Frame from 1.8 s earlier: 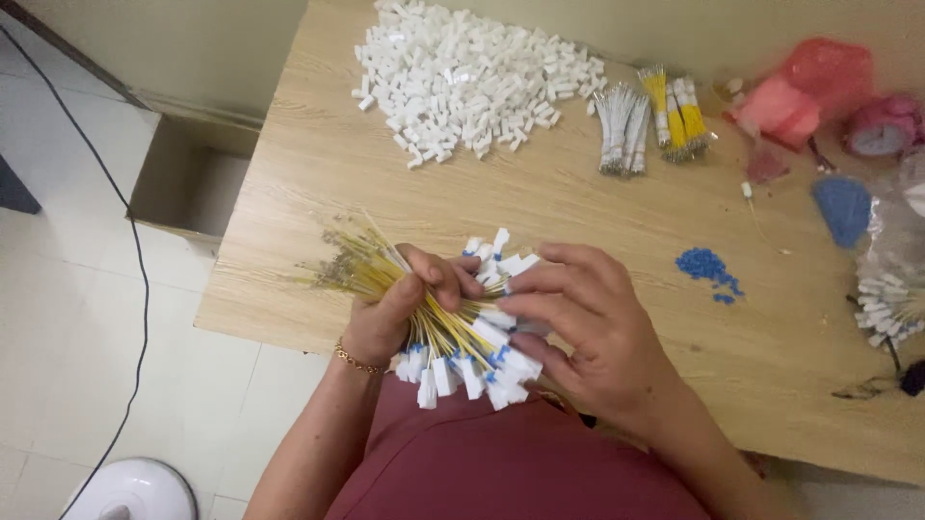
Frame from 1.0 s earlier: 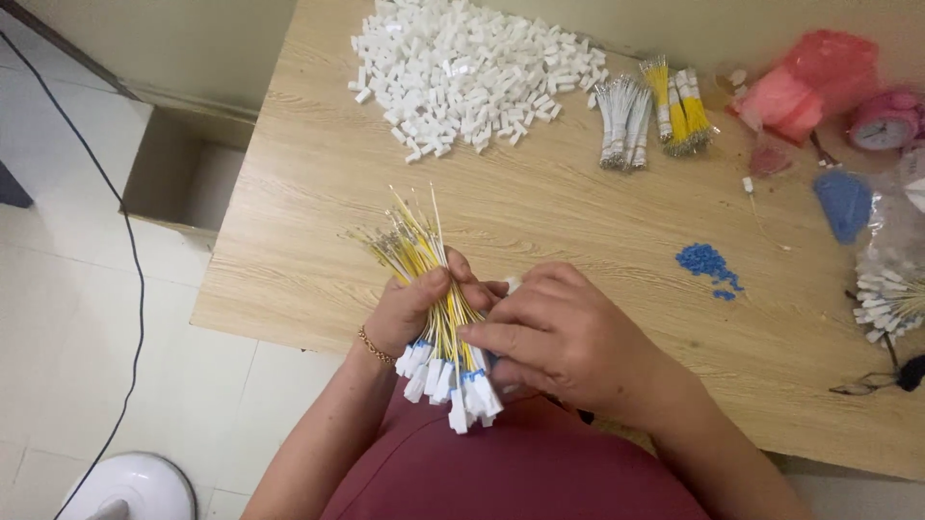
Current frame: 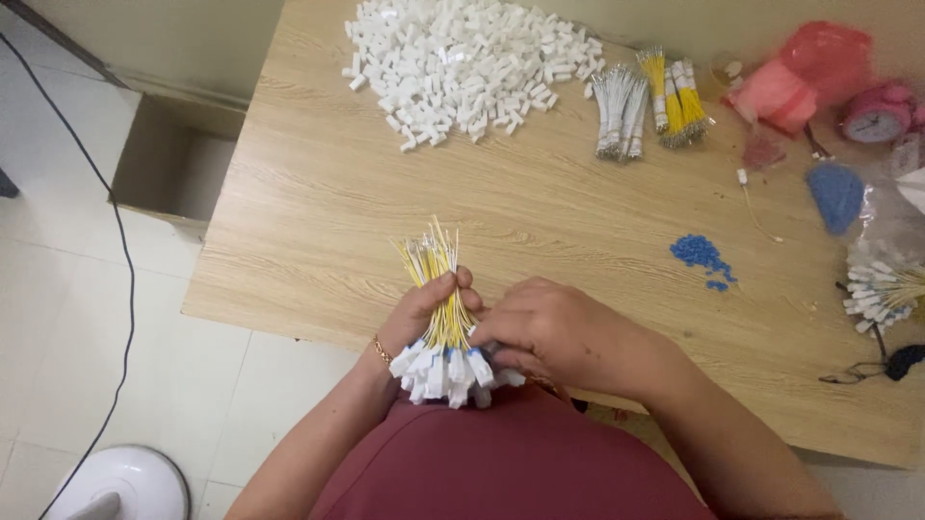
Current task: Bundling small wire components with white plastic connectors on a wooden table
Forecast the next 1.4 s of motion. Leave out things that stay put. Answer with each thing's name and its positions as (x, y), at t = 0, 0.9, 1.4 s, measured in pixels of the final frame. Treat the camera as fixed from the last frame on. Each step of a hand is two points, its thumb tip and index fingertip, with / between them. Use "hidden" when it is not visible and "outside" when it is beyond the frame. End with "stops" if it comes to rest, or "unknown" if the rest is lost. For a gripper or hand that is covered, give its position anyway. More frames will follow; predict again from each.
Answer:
bundle of yellow and white wires with white connectors: (448, 326) (435, 284) (460, 264)
left hand: (453, 278)/(468, 281) (443, 220)/(452, 225) (441, 208)/(452, 216)
right hand: (485, 359)/(480, 346) (613, 209)/(578, 171) (504, 250)/(507, 199)

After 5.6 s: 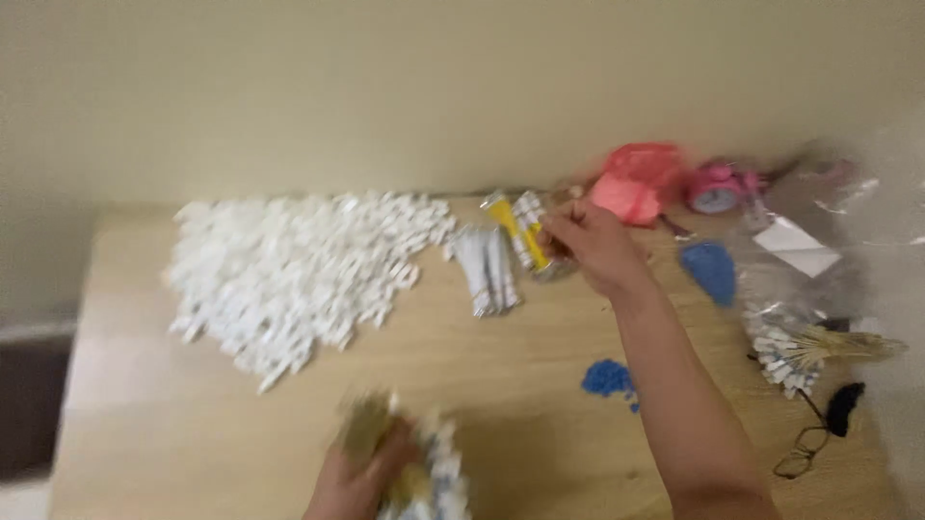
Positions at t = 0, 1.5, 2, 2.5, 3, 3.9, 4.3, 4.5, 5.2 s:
bundle of yellow and white wires with white connectors: (405, 469) outside outside outside outside outside outside outside outside
left hand: (410, 437)/(416, 425) outside (320, 518)/outside (325, 487)/(343, 493) (322, 493)/(346, 493) (298, 510)/(332, 497) outside outside outside
right hand: (544, 218)/(548, 230) outside outside outside outside outside outside outside outside

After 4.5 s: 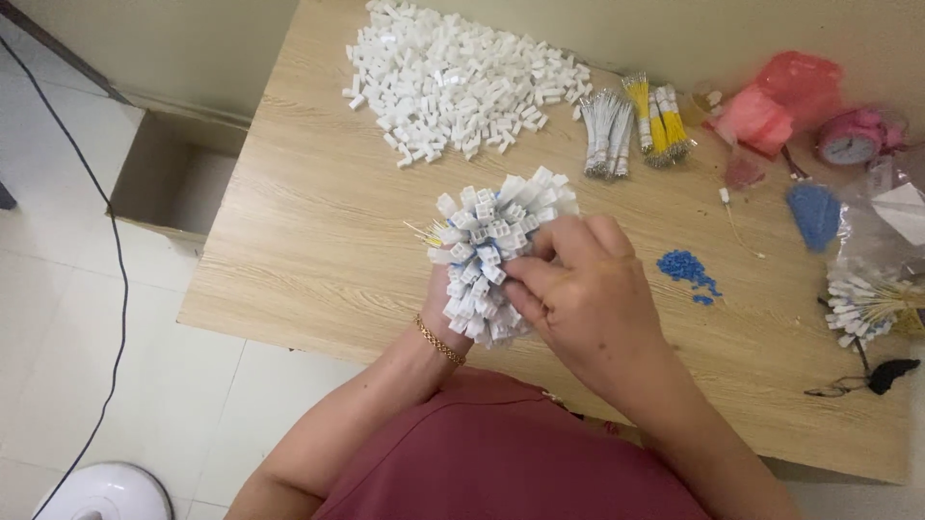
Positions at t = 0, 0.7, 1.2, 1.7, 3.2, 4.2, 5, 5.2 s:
bundle of yellow and white wires with white connectors: (488, 254) (478, 249) (476, 252) (486, 258) (454, 268) stops
thin yellow rubber band: (593, 269) (577, 249) (621, 306) (602, 273) (603, 313) (584, 252) (583, 268) (581, 267)
left hand: (459, 210)/(501, 214) (455, 206)/(502, 212) (450, 201)/(490, 208) (431, 221)/(461, 226) (427, 223)/(451, 227) (427, 238)/(447, 243) stops
right hand: (507, 286)/(509, 268) (493, 276)/(514, 266) (534, 283)/(535, 260) (509, 291)/(532, 261) (503, 310)/(502, 278) (504, 249)/(487, 220) (485, 277)/(479, 242) (496, 267)/(486, 235)

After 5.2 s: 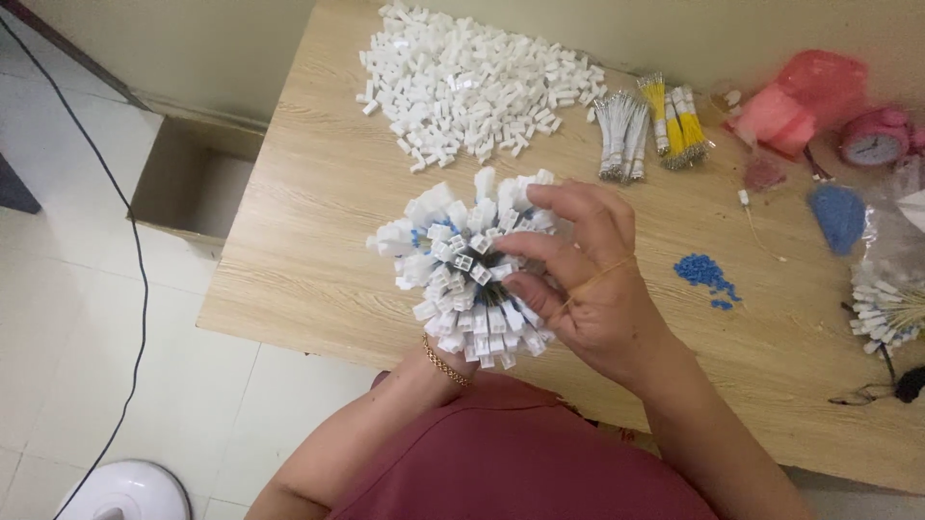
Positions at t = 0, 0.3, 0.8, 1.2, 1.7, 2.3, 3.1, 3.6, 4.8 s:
bundle of yellow and white wires with white connectors: (468, 269) (470, 267) (472, 273) (471, 275) (459, 282) (465, 294) (458, 289) (482, 287) (487, 358)
thin yellow rubber band: (597, 277) (594, 291) (596, 290) (599, 302) (608, 323) (622, 303) (612, 303) (680, 302) hidden
left hand: (438, 243)/(454, 249) (430, 243)/(445, 249) (427, 237)/(440, 245) (429, 234)/(440, 242) (457, 218)/(472, 233) (461, 233)/(475, 249) (456, 233)/(468, 248) (487, 234)/(497, 278) (549, 333)/(534, 337)
right hand: (509, 277)/(499, 245) (516, 283)/(507, 251) (494, 289)/(501, 272) (494, 301)/(515, 290) (492, 325)/(503, 298) (518, 312)/(512, 285) (497, 320)/(503, 285) (586, 289)/(580, 251) (477, 306)/(474, 258)

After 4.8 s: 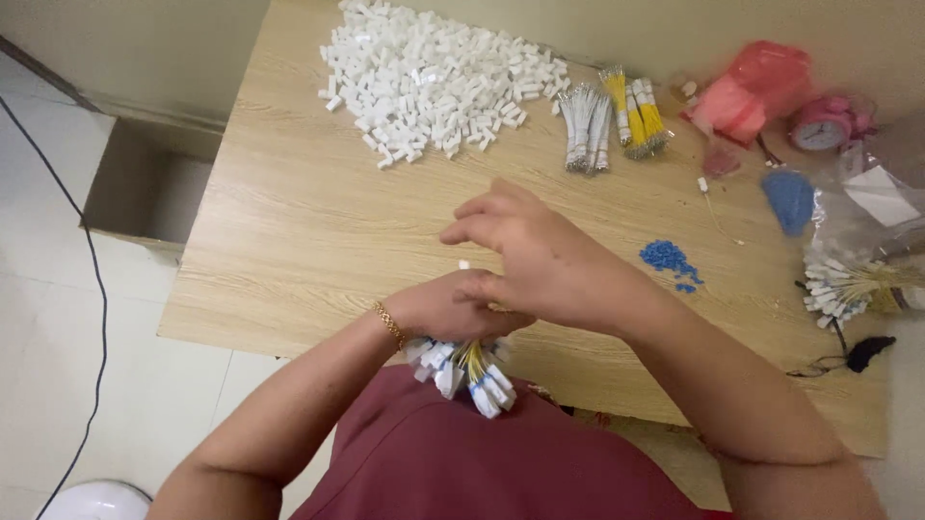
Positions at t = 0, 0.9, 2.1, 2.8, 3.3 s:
bundle of yellow and white wires with white connectors: (465, 347) (448, 297) (428, 263) (430, 265) (435, 278)
left hand: (525, 318)/(511, 324) (484, 269)/(468, 275) (477, 267)/(474, 271) (473, 269)/(474, 257) (488, 277)/(483, 264)
right hand: (452, 293)/(447, 246) (521, 297)/(526, 295) (469, 278)/(470, 241) (492, 297)/(482, 239) (482, 267)/(492, 256)

